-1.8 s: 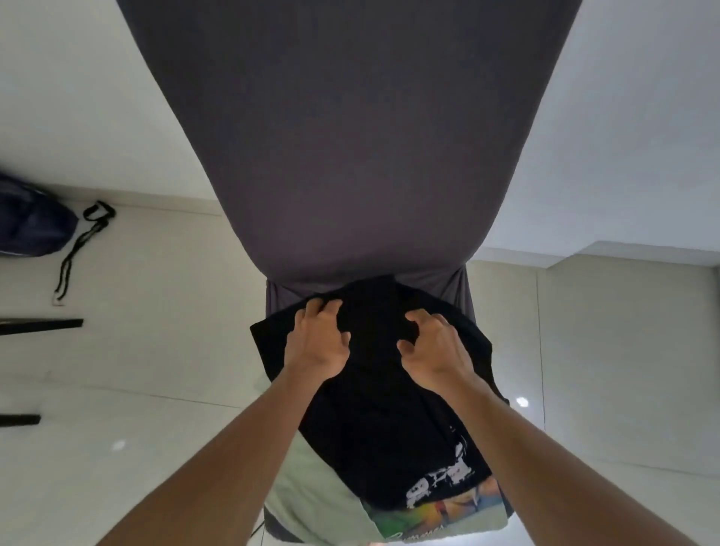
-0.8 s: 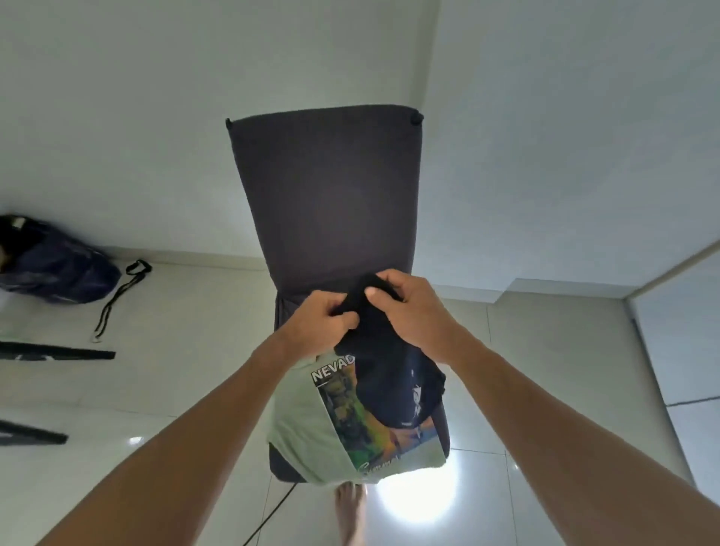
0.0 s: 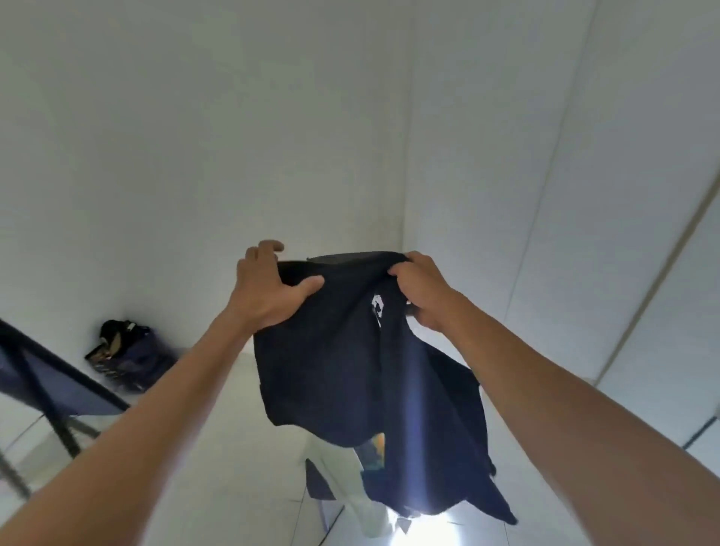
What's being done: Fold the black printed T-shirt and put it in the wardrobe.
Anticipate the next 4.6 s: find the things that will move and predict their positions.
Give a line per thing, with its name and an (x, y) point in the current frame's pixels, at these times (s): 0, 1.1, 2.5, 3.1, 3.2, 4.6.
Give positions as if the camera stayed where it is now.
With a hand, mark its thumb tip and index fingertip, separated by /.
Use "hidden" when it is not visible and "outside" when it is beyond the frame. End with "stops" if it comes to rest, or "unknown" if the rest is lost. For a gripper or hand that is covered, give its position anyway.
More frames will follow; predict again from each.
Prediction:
black T-shirt with cat print: (371, 377) (206, 416) (269, 424) (295, 376) (296, 359) (354, 478)
left hand: (322, 277)/(287, 254) (226, 300)/(217, 290) (247, 277)/(212, 308) (191, 308)/(177, 297) (191, 290)/(179, 273) (227, 440)/(226, 443)
right hand: (394, 277)/(382, 268) (293, 272)/(293, 292) (308, 274)/(335, 287) (369, 215)/(370, 228) (396, 194)/(396, 208) (470, 403)/(479, 413)

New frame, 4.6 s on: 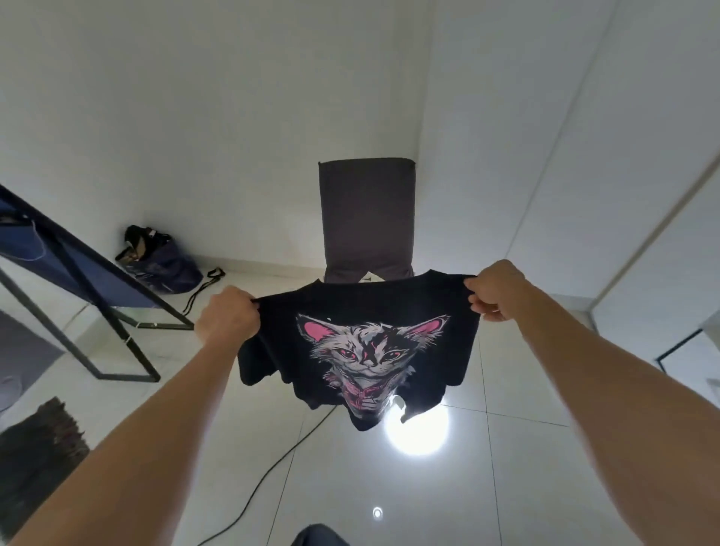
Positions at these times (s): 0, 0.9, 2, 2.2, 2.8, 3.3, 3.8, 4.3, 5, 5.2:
black T-shirt with cat print: (362, 343) (360, 305) (366, 329) (365, 329) (368, 325) (368, 325) (367, 321) (359, 319) stops
left hand: (253, 307)/(253, 310) (303, 265)/(298, 267) (361, 307)/(358, 293) (362, 314)/(366, 300) (331, 322)/(337, 319) (304, 337)/(313, 331) (312, 345)/(313, 342) (314, 328)/(314, 328) (315, 306)/(319, 312) (314, 303)/(317, 307)
right hand: (470, 285)/(476, 292) (410, 257)/(413, 263) (393, 316)/(402, 309) (398, 329)/(407, 318) (352, 355)/(359, 351) (303, 344)/(311, 354) (308, 350)/(305, 352) (308, 349)/(305, 350) (316, 355)/(317, 349) (314, 353)/(311, 349)

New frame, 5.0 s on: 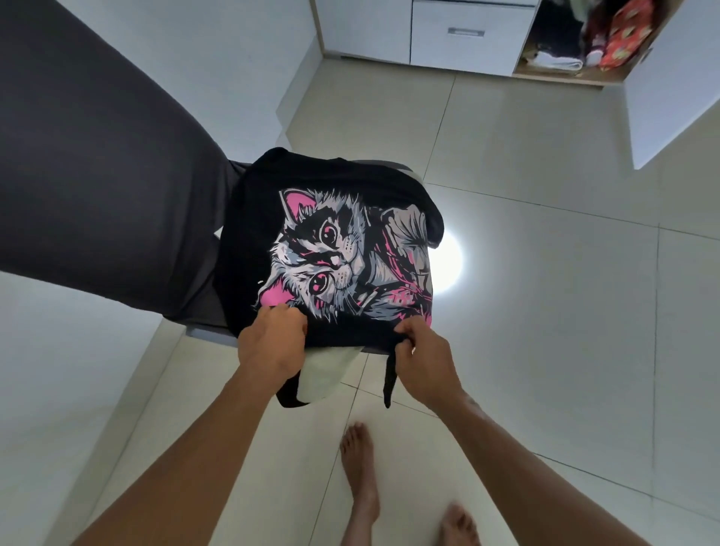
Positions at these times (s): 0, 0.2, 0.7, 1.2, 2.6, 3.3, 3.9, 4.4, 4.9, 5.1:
left hand: (284, 337)/(299, 331) (273, 339)/(284, 335) (232, 315)/(241, 312) (230, 235)/(245, 238) (221, 303)/(201, 315) (209, 292)/(195, 301) (328, 269)/(320, 243) (331, 273)/(325, 245) stops
right hand: (409, 341)/(396, 337) (401, 346)/(396, 352) (395, 359)/(418, 356) (418, 271)/(435, 293) (274, 222)/(284, 217) (276, 207)/(295, 206) (398, 266)/(401, 265) (438, 270)/(428, 267) (440, 280)/(430, 266) (458, 262)/(449, 262)

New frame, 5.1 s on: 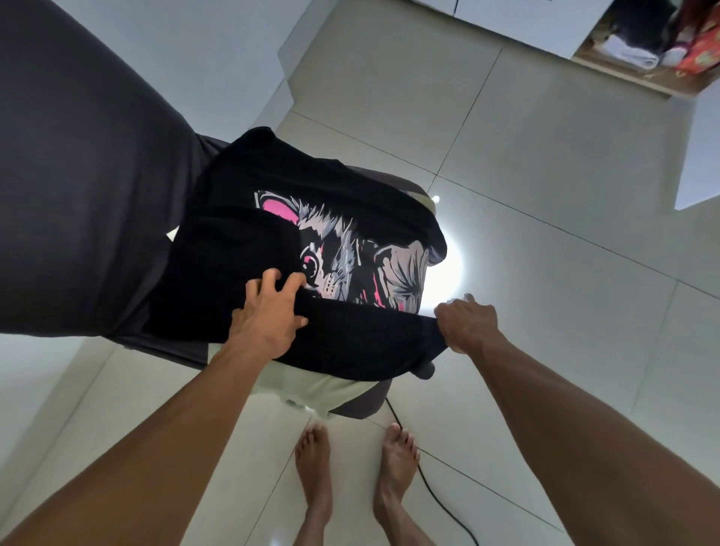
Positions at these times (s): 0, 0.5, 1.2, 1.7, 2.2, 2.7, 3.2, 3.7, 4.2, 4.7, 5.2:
black T-shirt with cat print: (302, 265) (302, 269) (291, 265) (270, 255) (271, 261) (282, 257) (286, 252) (289, 255) (286, 250) (282, 257) (293, 261)
left hand: (302, 318)/(302, 282) (304, 318)/(301, 274) (229, 277)/(215, 246) (230, 214)/(228, 201) (200, 203)/(200, 192) (142, 318)/(169, 304) (183, 281)/(177, 245) (182, 269)/(177, 252) (176, 243)/(177, 227) (238, 258)/(230, 246) (343, 168)/(347, 159)
right hand: (455, 325)/(445, 319) (413, 318)/(423, 287) (260, 243)/(286, 199) (265, 227)/(273, 218) (271, 237)/(274, 231) (273, 346)/(266, 334) (257, 297)/(263, 277) (267, 292)/(274, 276) (269, 290)/(276, 275) (267, 271)/(280, 264) (403, 204)/(407, 206)

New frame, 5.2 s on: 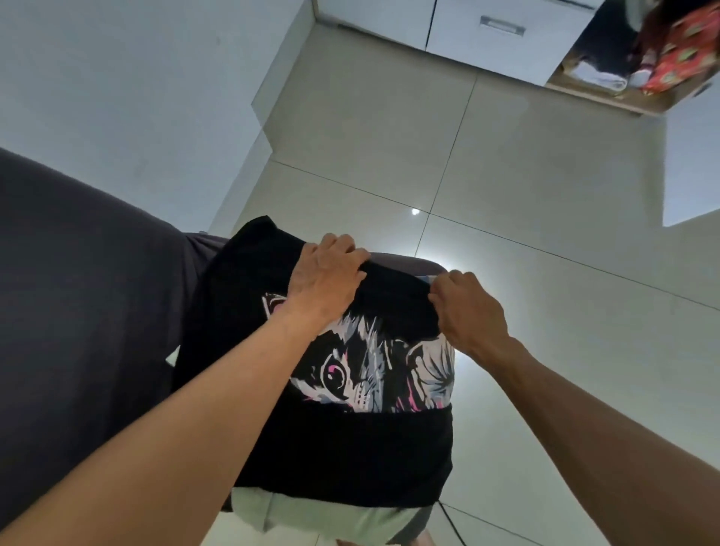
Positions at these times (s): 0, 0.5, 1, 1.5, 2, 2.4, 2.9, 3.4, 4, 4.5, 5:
black T-shirt with cat print: (321, 371) (338, 364) (343, 361) (337, 361) (336, 391) (327, 400) (314, 412) (303, 414) (317, 407) (320, 399) (304, 413)
left hand: (365, 264)/(365, 249) (372, 236)/(362, 241) (393, 243)/(371, 254) (371, 257)/(351, 238) (301, 312)/(292, 300) (267, 408)/(267, 397) (277, 441)/(262, 415) (278, 454)/(236, 445) (183, 311)/(183, 308) (203, 297)/(183, 305) (266, 428)/(242, 427)
right hand: (432, 292)/(434, 291) (438, 287)/(445, 278) (452, 262)/(461, 266) (443, 267)/(456, 267) (474, 320)/(487, 321) (470, 388)/(470, 378) (349, 439)/(344, 408) (313, 464)/(297, 436) (309, 347)/(312, 323) (328, 329)/(336, 311) (287, 472)/(287, 456)

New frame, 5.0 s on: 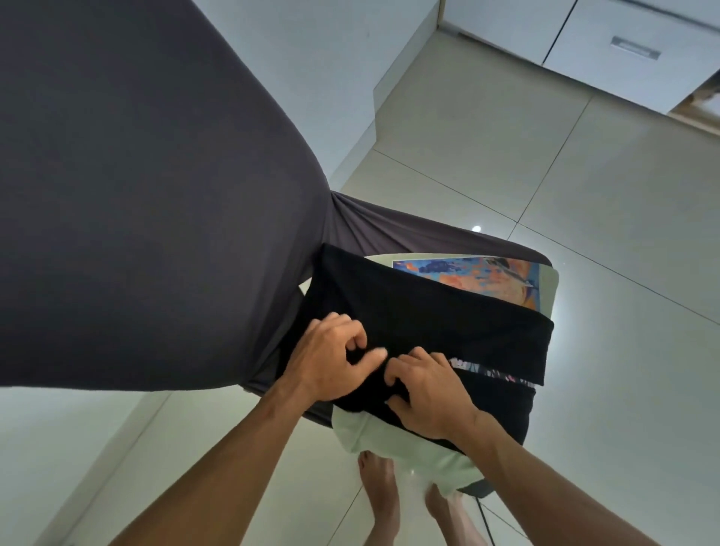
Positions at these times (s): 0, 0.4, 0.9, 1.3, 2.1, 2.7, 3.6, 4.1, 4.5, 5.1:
black T-shirt with cat print: (414, 351) (412, 354) (411, 353) (410, 348) (402, 349) (422, 361) (431, 348) (431, 360) (441, 356) (541, 402)
left hand: (386, 353)/(362, 349) (358, 357)/(352, 354) (350, 293)/(346, 296) (350, 300)/(330, 287) (511, 374)/(507, 362) (537, 396)/(516, 385) (510, 394)/(495, 411) (493, 437)/(492, 458) (530, 426)/(527, 436) (678, 485)/(668, 489)
right hand: (389, 398)/(390, 386) (387, 364)/(388, 353) (422, 306)/(423, 307) (416, 314)/(438, 302) (522, 379)/(534, 364) (531, 412)/(539, 397) (536, 338)/(534, 314) (527, 345)/(536, 330) (560, 370)/(543, 354) (677, 414)/(657, 411)

